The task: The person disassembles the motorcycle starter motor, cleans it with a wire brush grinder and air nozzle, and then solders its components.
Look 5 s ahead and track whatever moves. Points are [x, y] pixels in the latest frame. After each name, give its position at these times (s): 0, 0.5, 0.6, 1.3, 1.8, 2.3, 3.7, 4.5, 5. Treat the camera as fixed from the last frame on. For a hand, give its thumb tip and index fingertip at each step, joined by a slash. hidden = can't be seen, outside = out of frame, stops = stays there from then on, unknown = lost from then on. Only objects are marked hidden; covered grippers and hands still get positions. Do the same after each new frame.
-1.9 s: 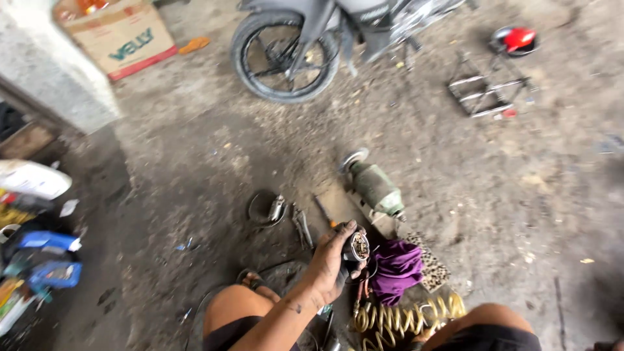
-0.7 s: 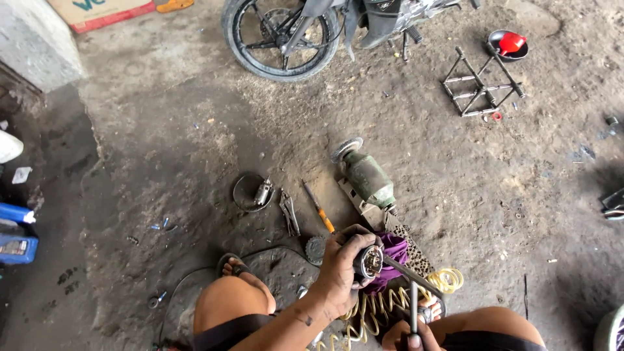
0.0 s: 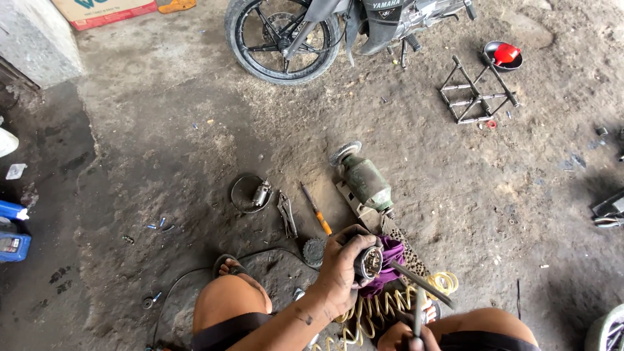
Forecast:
open black starter motor housing: [368, 262] [367, 262] [366, 263] [367, 265] [367, 267] [368, 266] [366, 259] [264, 185] [252, 171]
T-handle socket wrench: [418, 310] [406, 298] [418, 308] [419, 315] [408, 305] [419, 310] [530, 296] hidden hidden
left hand: [372, 241]/[373, 241] [370, 239]/[369, 243] [369, 240]/[369, 243] [371, 243]/[371, 244] [370, 244]/[371, 247] [371, 244]/[371, 247] [367, 239]/[367, 246] [248, 170]/[257, 175] [250, 151]/[253, 162]
right hand: [415, 335]/[406, 318] [412, 331]/[407, 321] [414, 336]/[405, 320] [418, 327]/[404, 316] [412, 337]/[395, 322] [414, 336]/[406, 322] [511, 326]/[483, 315] unknown

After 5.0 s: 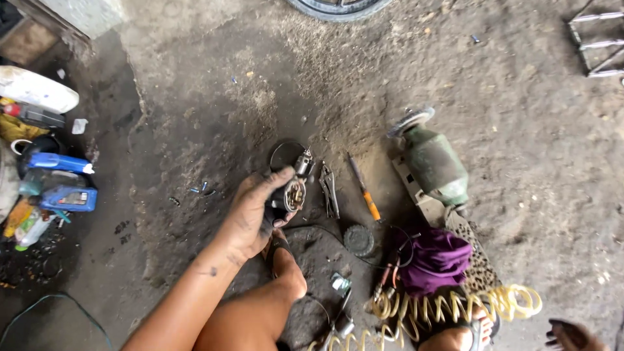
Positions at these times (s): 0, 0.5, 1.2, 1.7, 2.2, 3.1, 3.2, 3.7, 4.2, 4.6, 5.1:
open black starter motor housing: [289, 196] [314, 225] [318, 230] [318, 229] stops
locking pliers: [329, 189] [329, 189] [343, 188] [332, 155] [323, 168] stops
silver starter motor with cable: [303, 164] [303, 164] [303, 164] [303, 164] [303, 164] [308, 145] [306, 142] [300, 139] [301, 137] [296, 136] [296, 135]
left hand: [287, 169]/[291, 180] [310, 209]/[312, 220] [323, 227]/[321, 225] [320, 229]/[323, 228] [320, 222]/[321, 220] stops
right hand: [583, 332]/[580, 323] [373, 219]/[378, 216] [336, 204]/[354, 199] [336, 183]/[339, 173] [326, 179]/[326, 175] [308, 157]/[301, 159] [313, 157]/[309, 154] [321, 164]/[317, 162] [323, 160]/[323, 160] [321, 165]/[322, 162] [321, 163]/[319, 164]

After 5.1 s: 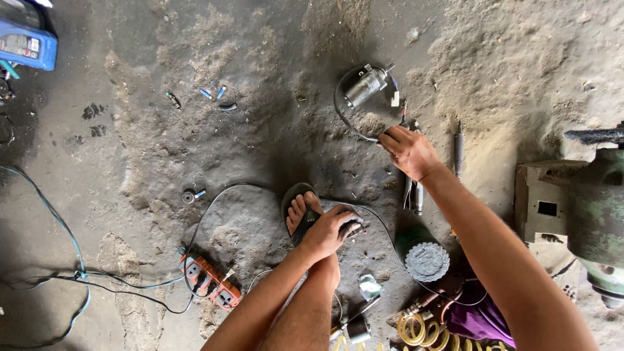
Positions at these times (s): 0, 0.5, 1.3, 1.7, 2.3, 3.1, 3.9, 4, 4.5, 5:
open black starter motor housing: [349, 228] [349, 228] [351, 229] [348, 226] [347, 228] [342, 224] [337, 221] [339, 218] [368, 238] [381, 259]
silver starter motor with cable: [365, 87] [364, 88] [366, 89] [363, 88] [369, 101] stops
left hand: [357, 226]/[359, 220] [357, 225]/[360, 220] [359, 226]/[361, 220] [356, 224]/[358, 218] [356, 224]/[358, 219] [338, 214]/[340, 213] [332, 211]/[332, 209] [337, 206]/[325, 203] [371, 228]/[368, 219] [389, 258]/[382, 241]
right hand: [384, 141]/[380, 141] [386, 146]/[387, 149] [381, 144]/[382, 148] [384, 127]/[386, 125] [383, 150]/[384, 151] [382, 156]/[386, 155] [386, 181]/[391, 175] [388, 198]/[391, 189] [391, 249]/[396, 239] [392, 270]/[403, 252]

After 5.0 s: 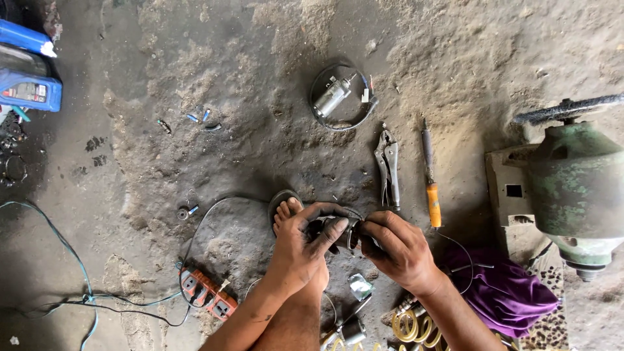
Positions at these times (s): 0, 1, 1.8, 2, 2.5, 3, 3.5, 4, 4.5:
open black starter motor housing: [341, 232] [340, 234] [329, 230] [315, 228] [309, 226] [312, 238] [311, 239] [316, 237] [327, 234]
orange-handled soldering iron: [430, 175] [430, 175] [430, 175] [430, 175] [430, 175] [418, 186] [419, 194] [411, 181] [399, 163]
left hand: [345, 229]/[343, 218] [341, 231]/[339, 217] [328, 229]/[333, 215] [308, 225]/[313, 217] [301, 220]/[302, 216] [306, 232]/[302, 227] [307, 236]/[306, 233] [325, 233]/[323, 226] [333, 242]/[333, 232]
right hand: [361, 245]/[364, 226] [360, 240]/[360, 228] [378, 225]/[377, 218] [362, 226]/[364, 222] [345, 241]/[352, 238] [412, 214]/[431, 211] [423, 223]/[419, 221] [413, 211]/[420, 207] [384, 192]/[400, 194]

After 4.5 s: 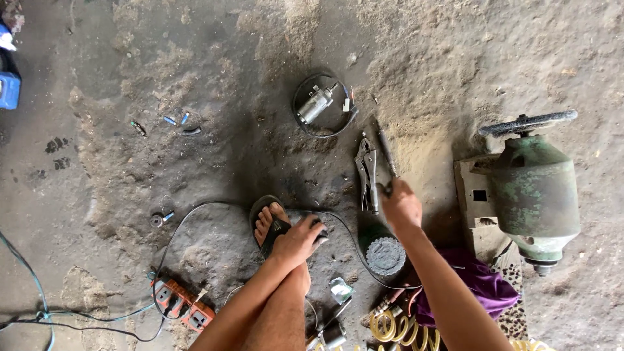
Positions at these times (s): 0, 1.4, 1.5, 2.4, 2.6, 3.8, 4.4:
open black starter motor housing: [317, 232] hidden hidden [334, 233] stops
orange-handled soldering iron: [389, 161] [398, 170] [396, 171] [506, 338] outside outside outside
locking pliers: [367, 172] [319, 244] [322, 248] [392, 267] [437, 294] [508, 332] [502, 299]
left hand: [322, 240]/[323, 229] [314, 246]/[322, 238] [315, 253]/[324, 246] [378, 268]/[358, 261] [410, 289]/[389, 278] [467, 316]/[447, 305] [474, 291]/[445, 284]
right hand: [374, 189]/[389, 191] [396, 201]/[419, 191] [391, 203]/[414, 195] outside outside outside outside

